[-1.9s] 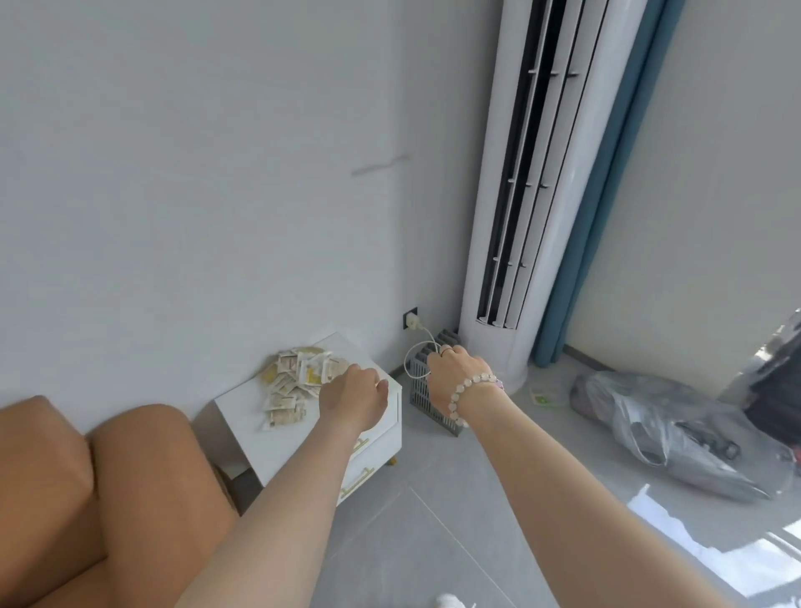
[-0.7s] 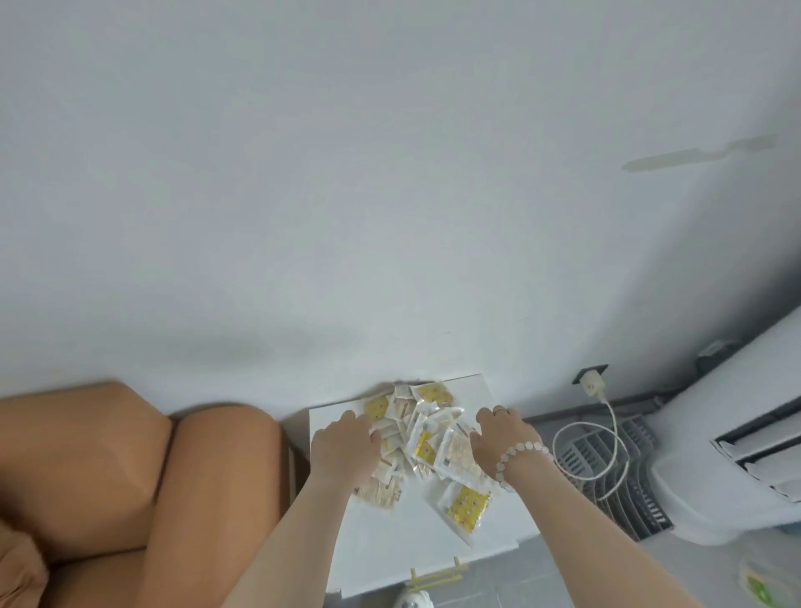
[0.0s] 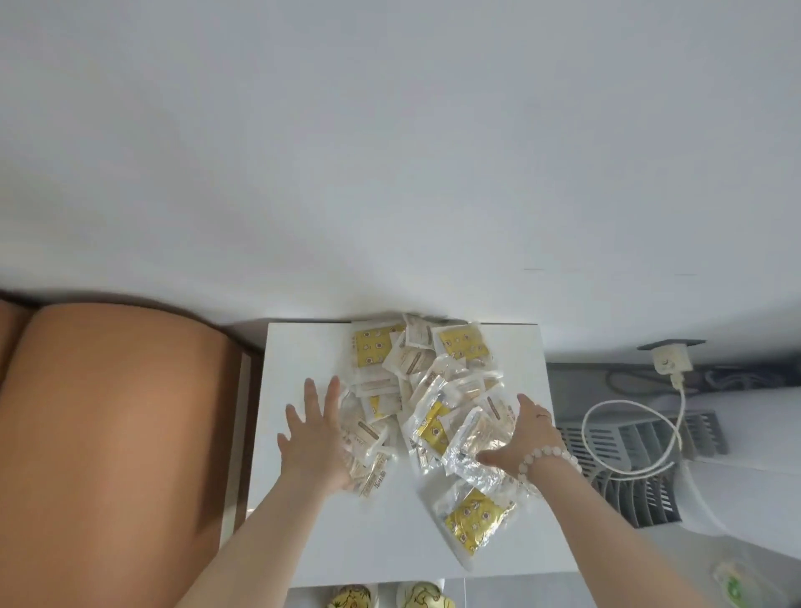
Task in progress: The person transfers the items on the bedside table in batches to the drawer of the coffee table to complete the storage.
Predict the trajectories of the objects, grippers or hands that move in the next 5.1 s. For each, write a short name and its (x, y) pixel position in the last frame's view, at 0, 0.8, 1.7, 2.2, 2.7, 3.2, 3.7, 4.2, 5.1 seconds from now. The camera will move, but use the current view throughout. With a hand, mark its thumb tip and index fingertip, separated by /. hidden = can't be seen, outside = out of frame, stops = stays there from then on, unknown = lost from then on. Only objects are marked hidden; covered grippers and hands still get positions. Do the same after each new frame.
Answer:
small bunch of white packets: (365, 455) (367, 460) (360, 450) (416, 405) (576, 366) outside hidden hidden hidden
bunch of larger white packets: (482, 446) (482, 444) (477, 479) (513, 437) (660, 424) outside hidden hidden hidden
left hand: (342, 467)/(327, 372) (350, 538)/(340, 449) (360, 441)/(332, 476) (421, 400)/(414, 394) (597, 359)/(563, 349) outside unknown
right hand: (472, 452)/(521, 388) (460, 454)/(506, 426) (457, 455)/(487, 458) (502, 408)/(522, 421) (721, 380)/(717, 432) outside unknown

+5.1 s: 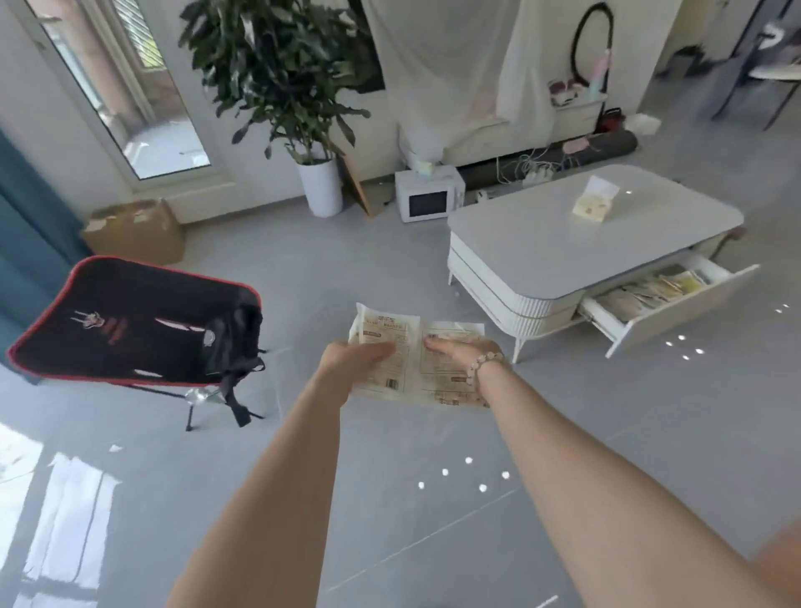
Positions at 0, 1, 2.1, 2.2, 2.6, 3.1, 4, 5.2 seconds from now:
small bunch of white packets: (386, 351) (660, 291) (729, 207) (737, 205) (758, 205) (739, 212) (641, 290) (622, 319)
bunch of larger white packets: (452, 364) (728, 317) (777, 221) (783, 218) outside (780, 218) (659, 305) (630, 325)
left hand: (394, 350)/(386, 353) (676, 293)/(662, 295) (745, 207)/(730, 212) (753, 203)/(738, 209) (772, 202)/(759, 208) (753, 209)/(740, 217) (645, 288)/(640, 290) (623, 317)/(600, 310)
right hand: (424, 335)/(447, 344) (712, 289)/(721, 321) (769, 201)/(773, 228) (776, 198)/(778, 225) (798, 196)/outside (774, 197)/(783, 219) (656, 285)/(663, 285) (640, 312)/(645, 304)

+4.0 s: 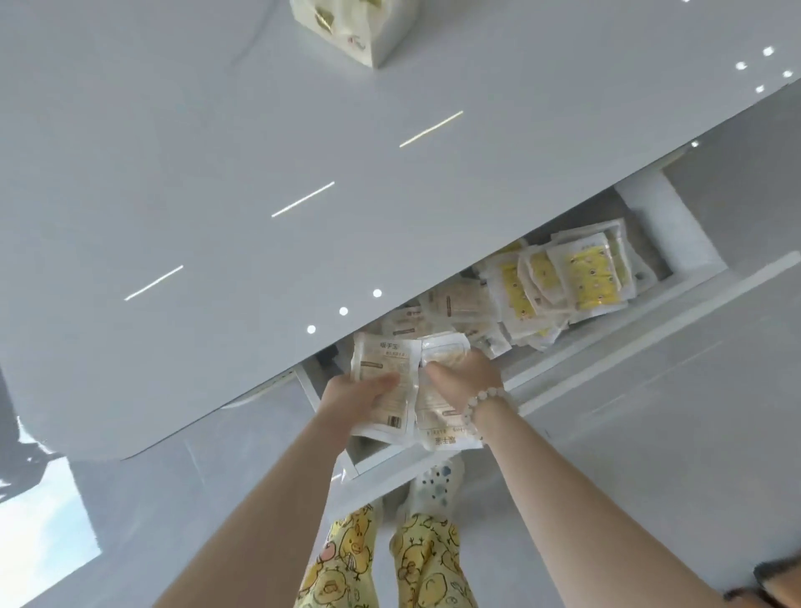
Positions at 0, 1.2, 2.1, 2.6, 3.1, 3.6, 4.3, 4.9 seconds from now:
bunch of larger white packets: (448, 390) (418, 372) hidden hidden hidden hidden hidden hidden
left hand: (401, 377)/(387, 381) (383, 387)/(343, 359) unknown
right hand: (430, 370)/(447, 372) (423, 377)/(451, 337) unknown

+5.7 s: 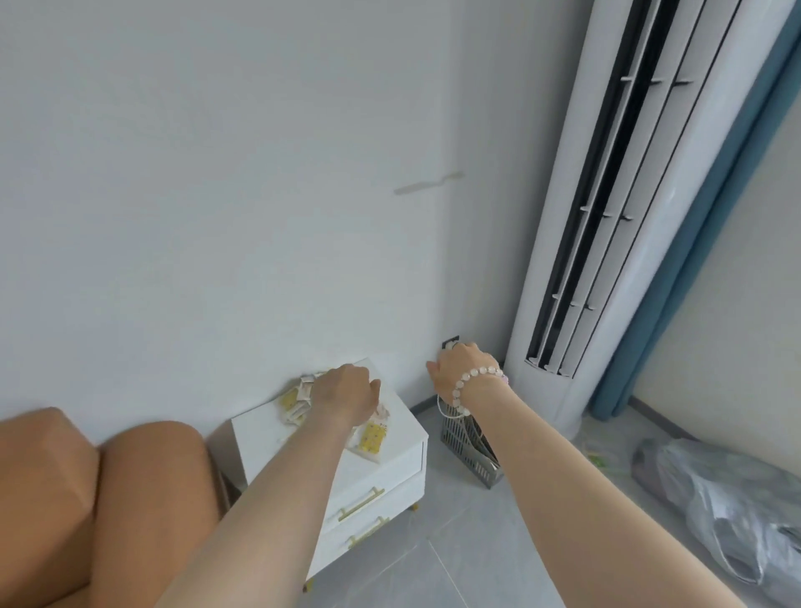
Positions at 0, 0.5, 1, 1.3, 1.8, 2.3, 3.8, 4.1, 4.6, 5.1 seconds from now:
bunch of yellow patterned packets: (340, 410) (340, 410) (340, 410) (340, 410) (336, 410) (330, 430) (319, 413) (323, 355) (383, 287) (500, 294)
bunch of yellow and white packets: (372, 438) (372, 438) (372, 438) (372, 438) (372, 438) (367, 437) (360, 393) (362, 340) (416, 270) (537, 295)
left hand: (373, 373)/(361, 382) (307, 346)/(303, 358) (273, 359)/(271, 366) (279, 393)/(272, 382) (339, 405)/(290, 427) (332, 419)/(279, 434) (317, 403)/(305, 419) (324, 343)/(313, 356) (387, 269)/(376, 280) (516, 276)/(494, 287)
right hand: (435, 355)/(448, 363) (366, 323)/(376, 329) (348, 340)/(357, 342) (373, 379)/(379, 375) (362, 430)/(372, 389) (357, 437)/(374, 403) (353, 390)/(369, 397) (353, 342)/(367, 345) (402, 259)/(424, 282) (522, 267)/(548, 306)

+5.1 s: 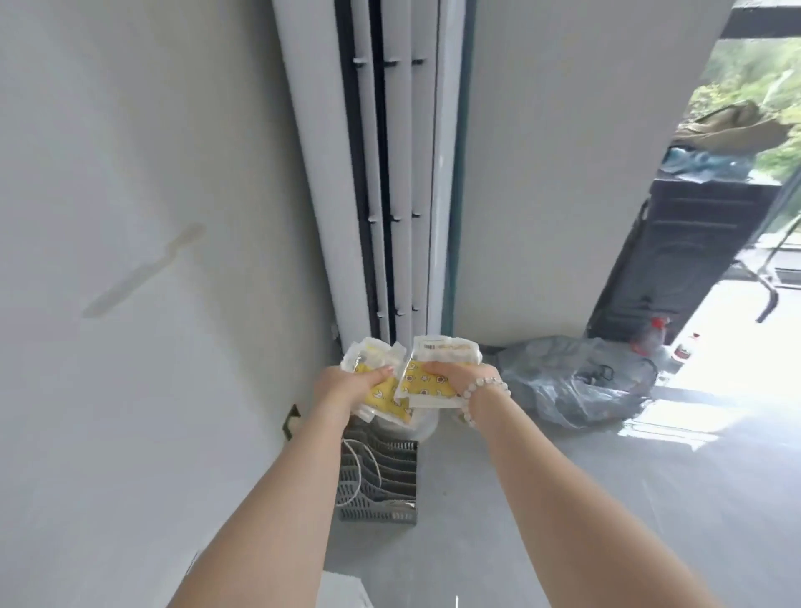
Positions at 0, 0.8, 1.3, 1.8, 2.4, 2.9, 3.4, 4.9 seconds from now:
bunch of yellow patterned packets: (379, 382) outside outside hidden hidden hidden hidden hidden
bunch of yellow and white packets: (438, 371) outside outside hidden hidden hidden hidden hidden
left hand: (402, 362)/(370, 379) outside outside unknown
right hand: (409, 352)/(443, 367) outside outside unknown

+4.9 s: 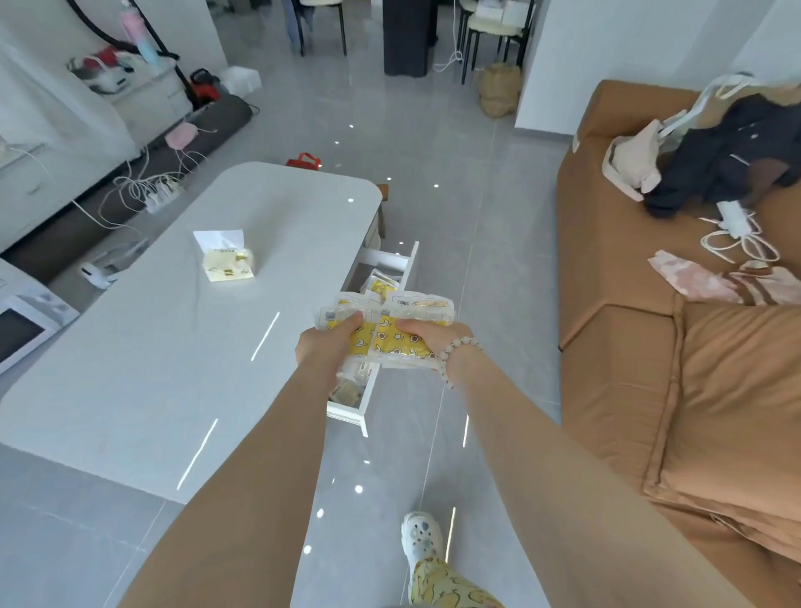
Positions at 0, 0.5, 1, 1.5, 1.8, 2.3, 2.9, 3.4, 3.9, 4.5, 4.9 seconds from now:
bunch of yellow patterned packets: (350, 328) (364, 280) (351, 234) (346, 258) (346, 290) (362, 300) (367, 293) (362, 282) (362, 282) hidden hidden
bunch of yellow and white packets: (413, 330) (415, 276) (392, 232) (376, 248) (372, 280) (376, 288) (381, 285) (378, 274) (378, 274) hidden hidden
left hand: (360, 312)/(343, 333) (371, 266)/(352, 286) (352, 221)/(342, 243) (342, 249)/(342, 273) (348, 284)/(350, 305) (359, 299)/(359, 307) (360, 297)/(349, 303) (366, 291)/(352, 300) (282, 206)/(276, 211) (40, 196)/(31, 220) outside
right hand: (392, 319)/(411, 327) (402, 263)/(415, 275) (377, 218)/(397, 237) (363, 242)/(378, 254) (356, 274)/(380, 282) (372, 286)/(383, 285) (384, 280)/(384, 272) (382, 274)/(380, 262) (297, 165)/(290, 160) (104, 155)/(94, 166) outside

